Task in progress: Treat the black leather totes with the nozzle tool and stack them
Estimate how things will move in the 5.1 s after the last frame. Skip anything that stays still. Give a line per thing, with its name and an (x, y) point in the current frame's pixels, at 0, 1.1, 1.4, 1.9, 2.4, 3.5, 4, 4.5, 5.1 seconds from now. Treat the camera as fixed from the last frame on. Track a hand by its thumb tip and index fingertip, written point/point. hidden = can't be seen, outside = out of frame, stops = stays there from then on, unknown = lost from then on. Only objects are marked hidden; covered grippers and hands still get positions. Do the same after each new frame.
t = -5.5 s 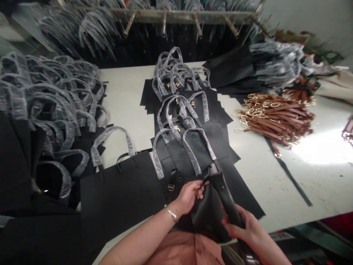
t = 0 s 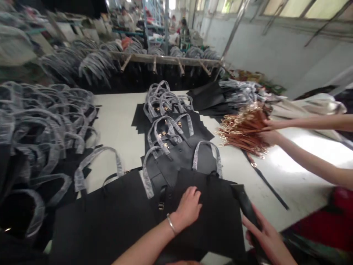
black nozzle tool on a hose: hidden (243, 214) (242, 216) (225, 207) (220, 209) hidden hidden (202, 213) (208, 216)
black leather tote panel with wrapped handle: (206, 212) (208, 210) (208, 213) (207, 210) (205, 210) (203, 199) (165, 201) (62, 258) (105, 212)
black leather tote panel with wrapped handle: (168, 221) (168, 221) (168, 221) (168, 221) (168, 221) (168, 221) (168, 221) (168, 221) (174, 234)
left hand: (202, 205)/(203, 195) (199, 211)/(200, 199) (199, 211)/(200, 199) (199, 212)/(200, 199) (199, 211)/(199, 199) (195, 191)/(183, 173) (177, 192)/(175, 184) (62, 215)/(47, 210) (166, 199)/(164, 196)

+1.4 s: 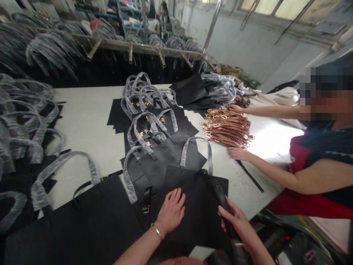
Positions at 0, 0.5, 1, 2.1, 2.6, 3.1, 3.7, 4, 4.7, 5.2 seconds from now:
black nozzle tool on a hose: (224, 206) (208, 200) (204, 203) hidden hidden (186, 210) (193, 212) (206, 204) (232, 206) (213, 189)
black leather tote panel with wrapped handle: (192, 209) (191, 206) (189, 206) (186, 197) (138, 212) outside (54, 243) stops
black leather tote panel with wrapped handle: (150, 223) (150, 223) (150, 223) (150, 223) (150, 223) (150, 223) (157, 237) (135, 264) (186, 221) (188, 217)
left hand: (184, 207)/(185, 195) (185, 208)/(185, 195) (184, 207)/(184, 195) (180, 187)/(167, 171) (159, 194)/(157, 185) (7, 248)/outside (149, 202)/(148, 199) (125, 240)/(118, 241) (177, 189)/(178, 185) (189, 193)/(193, 184)
right hand: (218, 205)/(219, 194) (202, 195)/(202, 187) (198, 205)/(200, 192) unknown

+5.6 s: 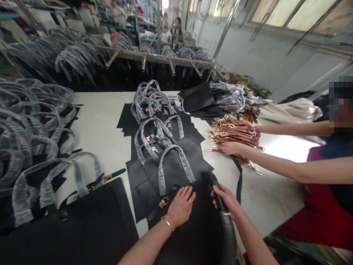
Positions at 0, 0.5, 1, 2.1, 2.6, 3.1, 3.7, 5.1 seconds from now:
black nozzle tool on a hose: (218, 195) (211, 209) (208, 200) (218, 198) (195, 218) (195, 219) (193, 222) (194, 226)
black leather tote panel with wrapped handle: (191, 227) (190, 231) (191, 231) (193, 226) (183, 231) (183, 231) (182, 235) (185, 236)
left hand: (193, 205)/(197, 194) (191, 207)/(195, 199) (191, 207)/(195, 200) (189, 208)/(195, 202) (167, 195)/(168, 189) (168, 196)/(169, 190) (163, 195)/(163, 199) (176, 218)/(177, 216)
right hand: (212, 187)/(213, 189) (204, 207)/(204, 198) (204, 199)/(202, 191) (212, 197)/(211, 188) (190, 222)/(191, 207) (189, 220)/(189, 208) (189, 233)/(191, 212) (194, 236)/(193, 220)

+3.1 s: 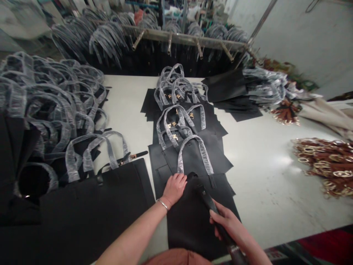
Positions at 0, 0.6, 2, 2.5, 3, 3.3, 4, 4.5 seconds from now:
black nozzle tool on a hose: (212, 208) (211, 210) (214, 215) (214, 220) (200, 210) (183, 207) (180, 192) (182, 212)
black leather tote panel with wrapped handle: (200, 216) (200, 216) (202, 217) (203, 219) (203, 216) (207, 215) stops
left hand: (186, 182)/(187, 177) (182, 180)/(182, 184) (193, 204)/(194, 201) (195, 201)/(197, 200) (195, 222)/(199, 212) (195, 222)/(199, 222) (193, 228)/(198, 217) (167, 187)/(168, 188)
right hand: (208, 208)/(206, 197) (209, 220)/(209, 202) (216, 224)/(211, 209) (215, 225)/(210, 213) (199, 215)/(196, 202) (177, 207)/(178, 192) (175, 198)/(179, 182) (179, 219)/(182, 201)

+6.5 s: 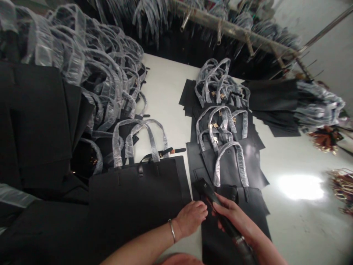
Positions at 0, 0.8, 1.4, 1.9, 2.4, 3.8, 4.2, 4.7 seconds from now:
black nozzle tool on a hose: (212, 197) (217, 198) (215, 193) (208, 185) (210, 176) outside outside outside
left hand: (207, 219)/(207, 218) (195, 176)/(198, 175) (195, 159)/(195, 163) (201, 202)/(203, 200) (201, 200)/(203, 199) (224, 208)/(227, 198) (220, 193)/(214, 183) (217, 192)/(213, 196)
right hand: (211, 200)/(208, 194) (219, 206)/(215, 192) (216, 200)/(212, 189) (208, 188)/(205, 179) (210, 179)/(210, 170) outside outside outside

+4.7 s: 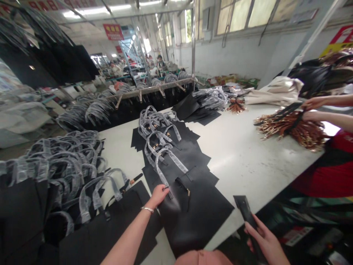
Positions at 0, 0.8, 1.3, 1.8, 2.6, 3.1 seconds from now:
black nozzle tool on a hose: (248, 216) (207, 173) (220, 181) (235, 191) (209, 200) (198, 198)
black leather tote panel with wrapped handle: (194, 208) (193, 209) (148, 212) (191, 219) (193, 222) (194, 220)
left hand: (168, 189)/(166, 194) (168, 199)/(171, 200) (151, 179)/(154, 184) (192, 201)/(193, 192) (191, 213)/(191, 200) (191, 215)/(193, 207)
right hand: (244, 221)/(250, 213) (202, 170)/(203, 168) unknown

